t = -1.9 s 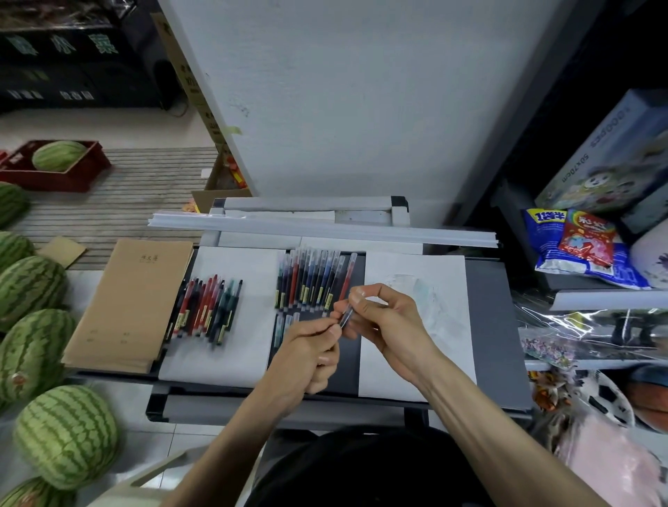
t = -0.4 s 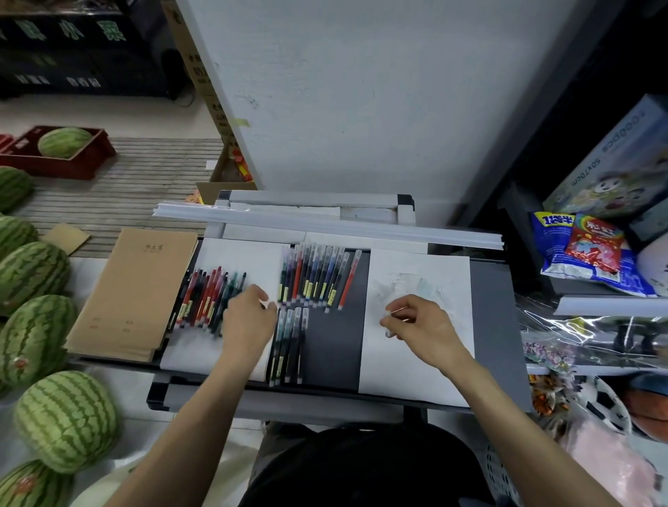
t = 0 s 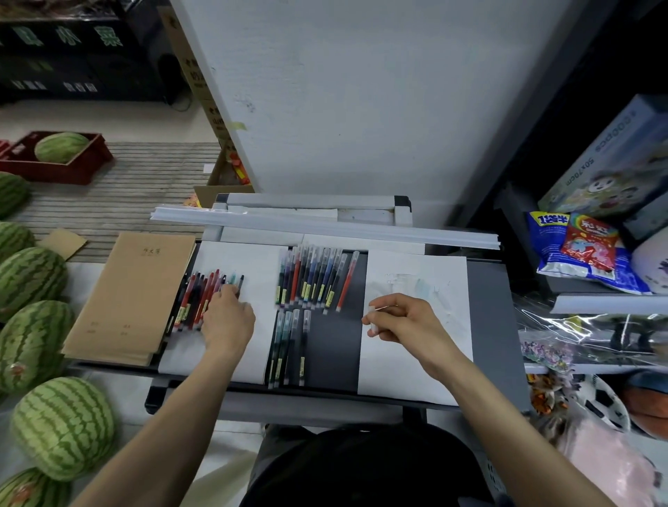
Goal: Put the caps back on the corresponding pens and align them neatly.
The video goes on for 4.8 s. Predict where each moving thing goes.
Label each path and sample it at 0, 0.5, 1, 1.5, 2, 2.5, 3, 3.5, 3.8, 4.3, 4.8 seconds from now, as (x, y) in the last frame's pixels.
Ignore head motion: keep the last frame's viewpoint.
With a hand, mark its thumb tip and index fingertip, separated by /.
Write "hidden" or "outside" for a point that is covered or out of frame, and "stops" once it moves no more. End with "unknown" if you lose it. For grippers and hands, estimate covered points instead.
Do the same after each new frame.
black gel pen: (236, 293) (254, 298) (325, 318) (332, 333) (337, 330) (319, 351) (312, 348) stops
green gel pen: hidden hidden (249, 323) (249, 323) (249, 323) (249, 323) (249, 323) (251, 311) (252, 306) (246, 316) (228, 300)
clear pen cap: (373, 313) (374, 305) (363, 304) (350, 326) (354, 321) (320, 322) stops
left hand: (241, 306)/(235, 296) (254, 297)/(256, 307) (326, 314)/(331, 327) (339, 327)/(339, 339) (341, 325)/(346, 342) (319, 335)/(306, 352) (320, 334)/(302, 341) (260, 303)/(254, 300) (247, 314)/(245, 311) (243, 327)/(240, 315) (232, 326)/(235, 329)
right hand: (373, 318)/(371, 310) (366, 313)/(360, 308) (368, 304)/(355, 305) (353, 317)/(351, 326) (349, 310)/(350, 330) (404, 328)/(403, 313) (417, 329)/(409, 312) (418, 330)/(406, 319) (419, 331)/(406, 321) (396, 316)/(390, 307) (387, 319)/(386, 312)

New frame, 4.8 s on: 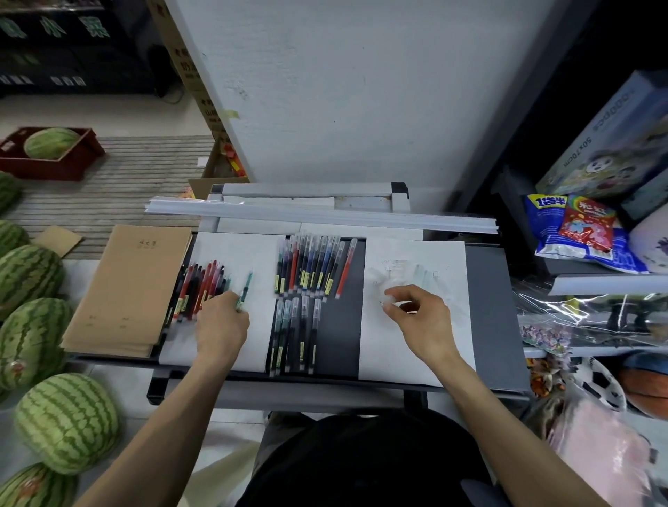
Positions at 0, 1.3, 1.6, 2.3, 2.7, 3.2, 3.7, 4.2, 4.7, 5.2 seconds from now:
green gel pen: (227, 290) (337, 314) (339, 317) (323, 332) (316, 334) (309, 337) stops
green gel pen: (244, 292) (244, 292) (244, 292) (244, 292) (244, 292) (244, 292) (254, 277) (308, 276) (324, 296) (333, 302)
clear pen cap: (388, 300) (355, 297) (355, 304) (326, 315) (317, 311) (315, 311) hidden hidden hidden hidden
clear pen cap: hidden hidden hidden hidden hidden (403, 288) (398, 298) (371, 295) (361, 287) (352, 298)
left hand: (231, 315)/(234, 319) (337, 313)/(347, 333) (341, 317)/(353, 331) (327, 330)/(317, 327) (318, 326)/(308, 326) (264, 287)/(255, 277) (246, 296)/(244, 292) (314, 296)/(321, 303) (335, 310)/(336, 322) (342, 311)/(352, 332)
right hand: (387, 304)/(386, 297) (356, 298)/(353, 293) (358, 302)/(355, 298) (422, 311)/(420, 297) (433, 323)/(414, 304) (409, 294)/(401, 288) (397, 298)/(403, 291) (376, 286)/(367, 292) (372, 275)/(357, 280) (358, 282)/(345, 291)

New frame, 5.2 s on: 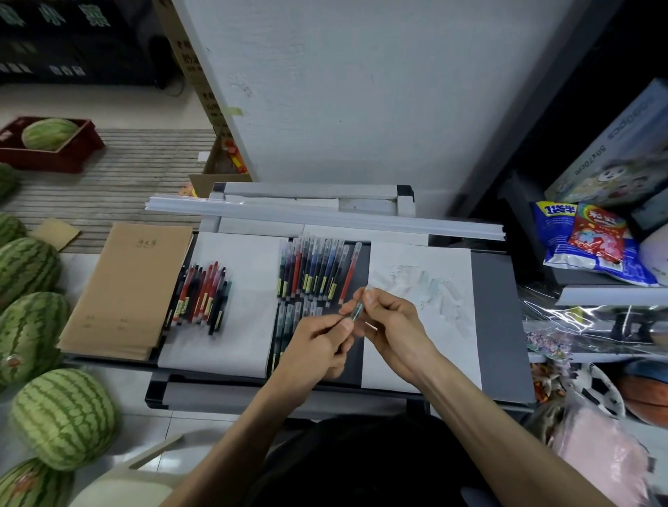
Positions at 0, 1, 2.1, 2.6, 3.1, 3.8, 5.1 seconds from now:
green gel pen: (344, 322) (320, 338) stops
black gel pen: (221, 306) (221, 306) (241, 284) (338, 308) (337, 307) (338, 310) (272, 340)
clear pen cap: (358, 307) (325, 313) (325, 313) hidden hidden hidden hidden
clear pen cap: hidden (437, 307) (404, 298) (386, 282) (379, 281) (359, 299) (274, 311)
left hand: (347, 320)/(357, 342) (325, 336)/(308, 335) (243, 290)/(242, 296) (343, 305)/(354, 310) (338, 304)/(348, 312) (342, 305)/(352, 315) (272, 329)/(272, 332)
right hand: (365, 291)/(351, 300) (449, 321)/(443, 307) (402, 303)/(405, 294) (394, 268)/(386, 264) (374, 284)/(385, 293) (364, 288)/(356, 293) (446, 313)/(446, 316)

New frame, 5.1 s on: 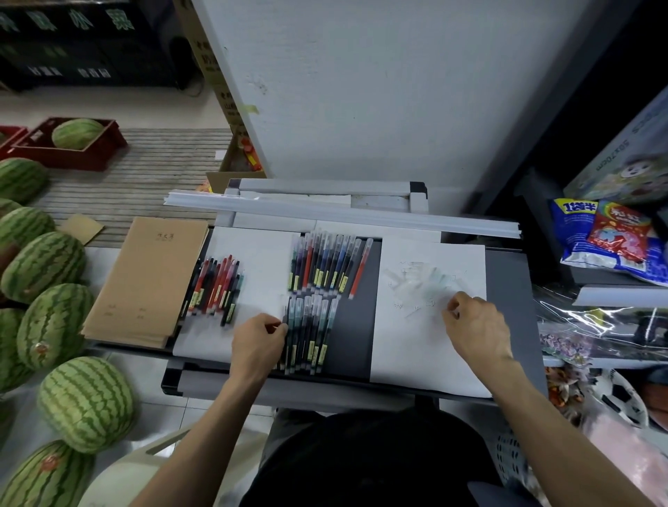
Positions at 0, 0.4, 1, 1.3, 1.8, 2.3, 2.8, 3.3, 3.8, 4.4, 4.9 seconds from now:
green gel pen: (232, 300) (237, 289) (258, 290) (329, 310) (339, 324) (344, 327) (353, 333) (336, 329) (335, 331) (331, 336) (331, 336)
black gel pen: hidden hidden hidden (274, 302) (274, 302) (274, 302) (274, 302) (274, 302) (274, 302) (276, 301) (313, 310)
clear pen cap: (449, 306) (434, 304) (409, 289) (401, 287) (385, 302) (377, 312) (368, 325) (342, 306) stops
clear pen cap: hidden hidden hidden hidden hidden hidden hidden hidden (461, 317) (434, 310) (422, 282)
left hand: (282, 322)/(282, 325) (236, 298)/(229, 296) (262, 292)/(264, 293) (326, 312)/(338, 325) (341, 323)/(351, 336) (349, 324)/(357, 339) (351, 329)/(362, 346) (335, 327)/(327, 337) (335, 324)/(318, 337) (275, 308)/(271, 312) (321, 303)/(326, 315)
right hand: (457, 310)/(457, 313) (439, 318)/(438, 300) (409, 291)/(402, 292) (405, 276)/(395, 290) (384, 294)/(382, 309) (381, 293)/(376, 308) (369, 308)/(365, 322) (447, 319)/(457, 311) (470, 325)/(468, 325) (433, 309)/(432, 325) (423, 281)/(418, 272)

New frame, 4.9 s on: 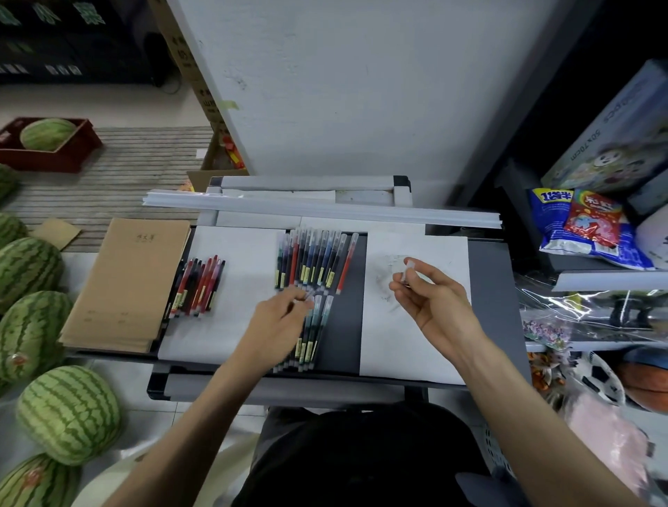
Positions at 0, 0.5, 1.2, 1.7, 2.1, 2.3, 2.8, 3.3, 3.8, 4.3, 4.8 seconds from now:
black gel pen: (297, 304) (334, 312) (322, 292) (285, 274) (261, 261) stops
dark blue gel pen: (215, 284) (215, 284) (215, 284) (215, 284) (215, 284) (215, 284) (215, 284) (219, 280) (222, 276) (221, 265) (262, 309)
clear pen cap: (407, 274) (367, 289) (339, 286) (305, 266) (271, 247) (268, 250) (272, 247) (263, 246) stops
clear pen cap: hidden hidden hidden hidden hidden hidden (388, 315) (343, 292) (329, 291) (315, 299) (314, 290)
left hand: (308, 299)/(313, 310) (342, 309)/(356, 319) (330, 298)/(348, 315) (299, 280)/(311, 283) (271, 253)/(269, 254) (272, 258)/(266, 258) (274, 254)/(269, 254) (240, 267)/(244, 257) (215, 291)/(211, 292) (208, 289)/(215, 284) (259, 309)/(264, 324)
right hand: (408, 272)/(403, 264) (378, 278)/(374, 279) (344, 278)/(345, 278) (357, 293)/(352, 287) (404, 302)/(404, 291) (405, 301)/(404, 296) (396, 320)/(392, 309) (341, 293)/(342, 298) (324, 299)/(328, 286) (314, 306)/(311, 298) (316, 293)/(307, 298)

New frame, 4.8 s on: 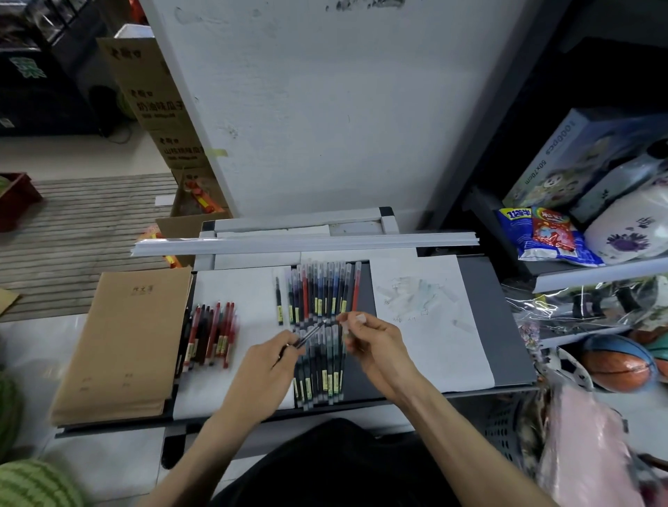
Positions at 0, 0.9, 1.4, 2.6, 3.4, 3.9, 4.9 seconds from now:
dark blue gel pen: (296, 344) (315, 350) (280, 350) (288, 364) stops
red gel pen: (230, 340) (230, 340) (230, 340) (235, 328) (334, 329) (344, 330) (365, 311)
clear pen cap: (342, 318) (333, 337) (287, 337) (283, 336) hidden hidden hidden
clear pen cap: hidden hidden hidden (390, 322) (372, 306) (361, 311) (370, 285)
left hand: (295, 344)/(303, 358) (319, 347)/(327, 368) (279, 349)/(282, 352) (228, 339)/(222, 336) (331, 330)/(343, 332) (339, 331)/(352, 336) (243, 329)/(244, 319)
right hand: (348, 320)/(338, 326) (339, 316)/(325, 331) (427, 329)/(427, 315) (386, 322)/(383, 317) (373, 306)/(369, 300) (364, 311)/(360, 305) (361, 297)/(368, 292)

